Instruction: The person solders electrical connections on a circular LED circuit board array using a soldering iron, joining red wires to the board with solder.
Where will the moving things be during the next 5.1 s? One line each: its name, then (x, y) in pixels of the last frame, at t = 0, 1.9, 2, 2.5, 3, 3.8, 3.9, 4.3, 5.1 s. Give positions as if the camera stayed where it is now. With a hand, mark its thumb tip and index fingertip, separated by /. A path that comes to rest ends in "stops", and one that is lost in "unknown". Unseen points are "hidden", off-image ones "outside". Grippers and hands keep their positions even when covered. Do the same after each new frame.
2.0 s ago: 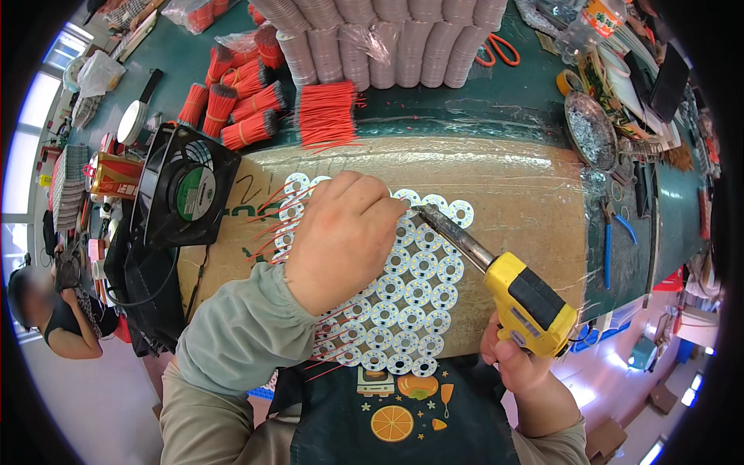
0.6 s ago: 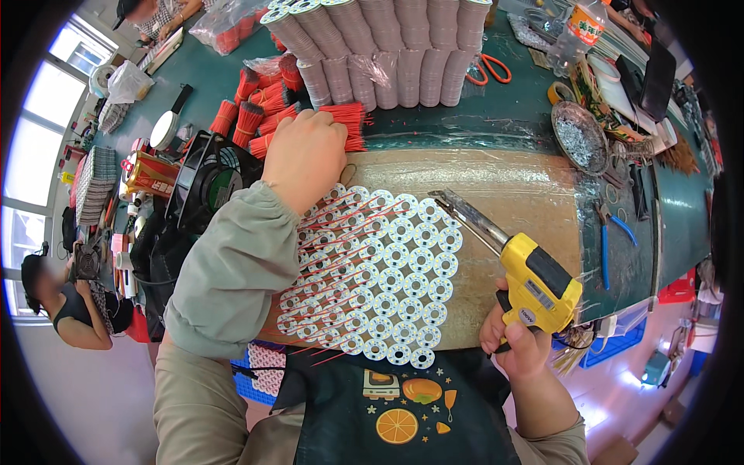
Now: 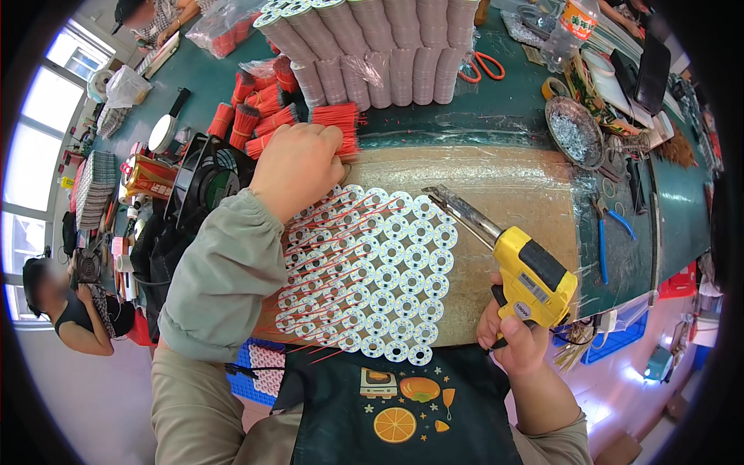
yellow soldering gun: (520, 262) (522, 263) (522, 262) (523, 261) (514, 281) (504, 297) (503, 297) (505, 294) (511, 312)
small bunch of red wires: hidden (349, 161) (355, 164) (376, 193) (399, 227) (397, 231) (396, 231) (398, 233) (403, 244)
left hand: (330, 157)/(327, 152) (335, 161)/(335, 154) (337, 166)/(338, 161) (327, 170)/(323, 164) (371, 237)/(385, 224) (370, 248)/(386, 231) (371, 248)/(387, 229) (373, 247)/(388, 230) (377, 255)/(391, 242)
right hand: (507, 319)/(498, 271) (508, 321)/(500, 271) (509, 319)/(501, 271) (509, 320)/(498, 271) (488, 345)/(488, 290) (477, 359)/(478, 320) (477, 355)/(480, 321) (481, 355)/(483, 311) (484, 371)/(484, 332)

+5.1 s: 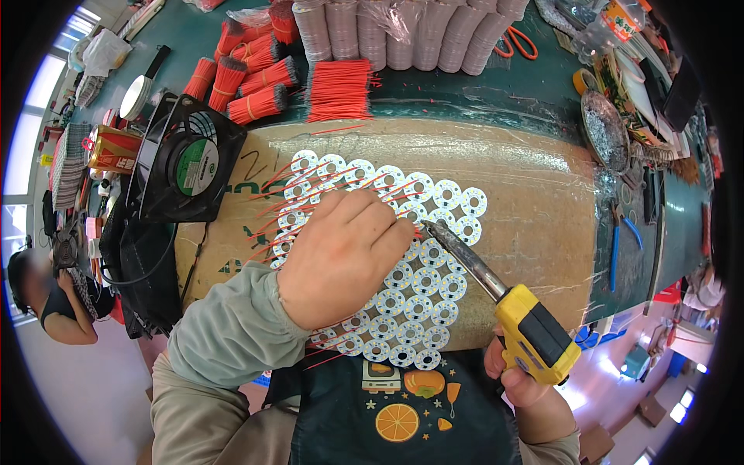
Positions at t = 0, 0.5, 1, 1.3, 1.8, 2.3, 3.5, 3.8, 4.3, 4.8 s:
yellow soldering gun: (524, 316) (520, 313) (535, 318) (515, 335) (502, 332) (511, 334) (506, 342) (517, 346) (495, 359) (496, 356)
small bunch of red wires: (416, 234) (417, 232) (415, 232) (404, 246) (402, 247) (403, 248) (408, 258) (406, 260) (394, 278) (395, 277)
left hand: (385, 245)/(403, 232) (387, 243)/(404, 227) (388, 239)/(405, 225) (371, 259)/(391, 245) (372, 259)/(392, 245) (372, 270)/(392, 244) (380, 270)/(399, 255) (379, 271)/(399, 255) (364, 285)/(383, 274) (365, 285)/(387, 275)
right hand: (492, 376)/(494, 334) (485, 377)/(491, 329) (506, 384)/(503, 316) (481, 386)/(483, 372) (467, 381)/(471, 372) (475, 382)/(476, 366) (471, 387)/(477, 379) (487, 393)/(486, 381) (463, 411)/(467, 371) (460, 411)/(465, 373)

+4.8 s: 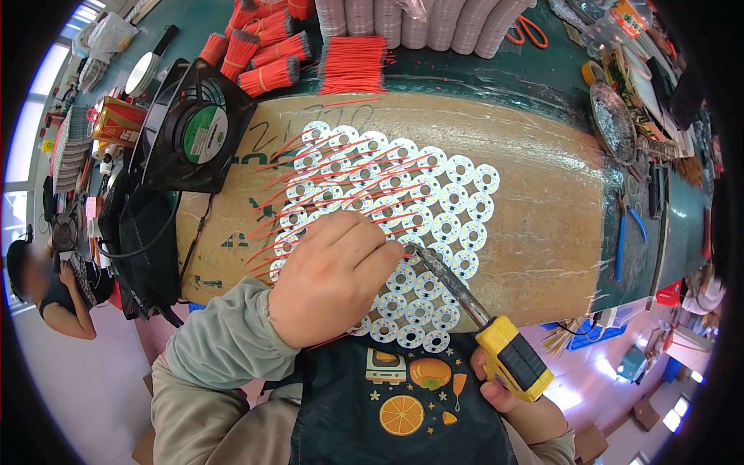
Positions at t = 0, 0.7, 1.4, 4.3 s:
left hand: (374, 263)/(397, 251) (371, 282)/(398, 266) (376, 277)/(402, 260) unknown
right hand: (467, 399)/(471, 360) (480, 395)/(485, 380) (472, 396)/(483, 382) (483, 393)/(483, 377)

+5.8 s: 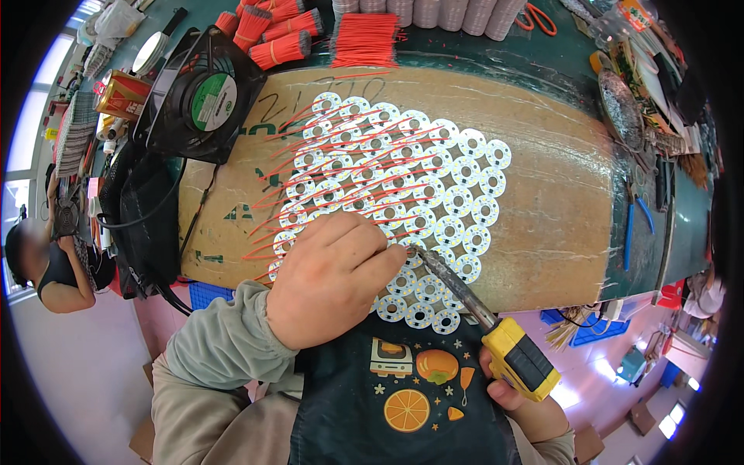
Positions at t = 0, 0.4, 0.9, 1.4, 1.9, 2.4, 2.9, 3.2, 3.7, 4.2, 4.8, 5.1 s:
yellow soldering gun: (509, 344) (518, 346) (509, 345) (516, 347) (517, 356) (511, 355) (516, 356) (521, 354) (545, 334) (546, 341) (537, 340) (538, 335)
left hand: (372, 267)/(399, 254) (374, 266)/(399, 255) (375, 264)/(399, 253) (377, 264)/(398, 252) (378, 273)/(402, 261) (379, 276)/(405, 263) (382, 276)/(404, 263) (382, 276)/(405, 262) (366, 207)/(375, 183) (351, 65)/(349, 58) (351, 56)/(345, 53) (350, 56)/(346, 51)
right hand: (479, 388)/(483, 375) (484, 392)/(490, 378) (476, 390)/(483, 376) (478, 393)/(487, 380) (483, 396)/(491, 380) (477, 400)/(478, 362) (477, 400)/(480, 370) (488, 396)/(497, 383) (512, 388)/(509, 340) (517, 393)/(509, 362) (507, 390)/(501, 362) (506, 386)/(500, 363)

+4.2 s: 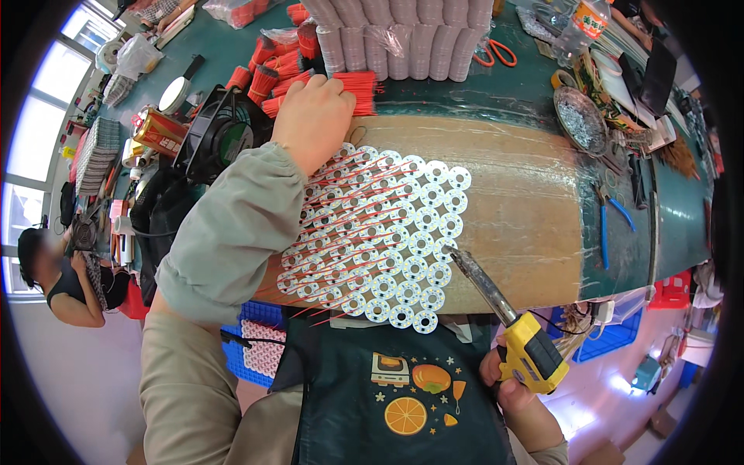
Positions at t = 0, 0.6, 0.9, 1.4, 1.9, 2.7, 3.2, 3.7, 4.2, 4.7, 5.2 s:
yellow soldering gun: (527, 339) (518, 340) (519, 335) (525, 338) (519, 336) (516, 347) (500, 364) (495, 363) (496, 362) (510, 367) (501, 374)
left hand: (342, 115)/(340, 109) (341, 108)/(337, 105) (340, 107)/(337, 104) (339, 114)/(338, 110) (336, 118)/(338, 110) (335, 198)/(357, 176) (353, 311)/(374, 290) (353, 311)/(371, 289) unknown
right hand: (502, 388)/(494, 364) (492, 387)/(487, 364) (491, 384)/(487, 366) (493, 385)/(490, 361) (489, 383)/(486, 353) (487, 392)/(484, 369) (473, 409)/(473, 374) (466, 406)/(467, 371) (466, 407)/(467, 378) (475, 419)/(485, 384) (472, 411)/(472, 380)

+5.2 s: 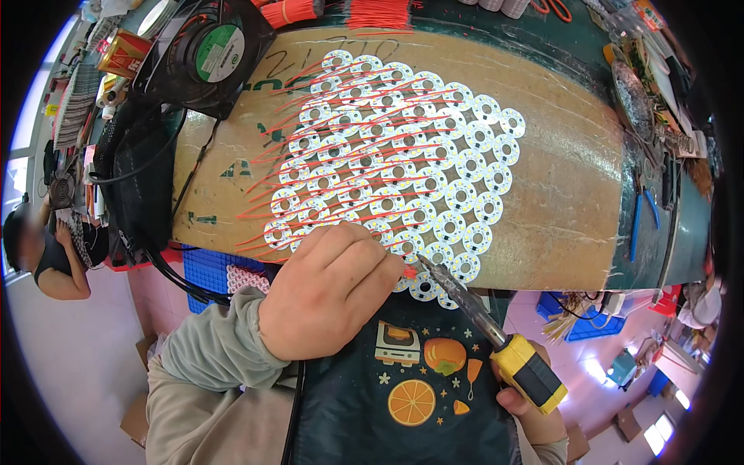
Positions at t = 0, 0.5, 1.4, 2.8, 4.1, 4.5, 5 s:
yellow soldering gun: (520, 360) (517, 354) (534, 354) (511, 346) (521, 354) (513, 353) (512, 354)
small bunch of red wires: (409, 273) (408, 275) (411, 298) (392, 258) (397, 272) stops
left hand: (372, 287)/(395, 262) (369, 292)/(393, 263) (373, 305)/(394, 285) (358, 275)/(379, 252) (364, 291)/(385, 266) stops
right hand: (486, 399)/(486, 361) (486, 396)/(484, 357) (499, 395)/(502, 376) (479, 395)/(478, 348) (492, 406)/(491, 345) (482, 400)/(479, 358) (484, 398)/(479, 357)

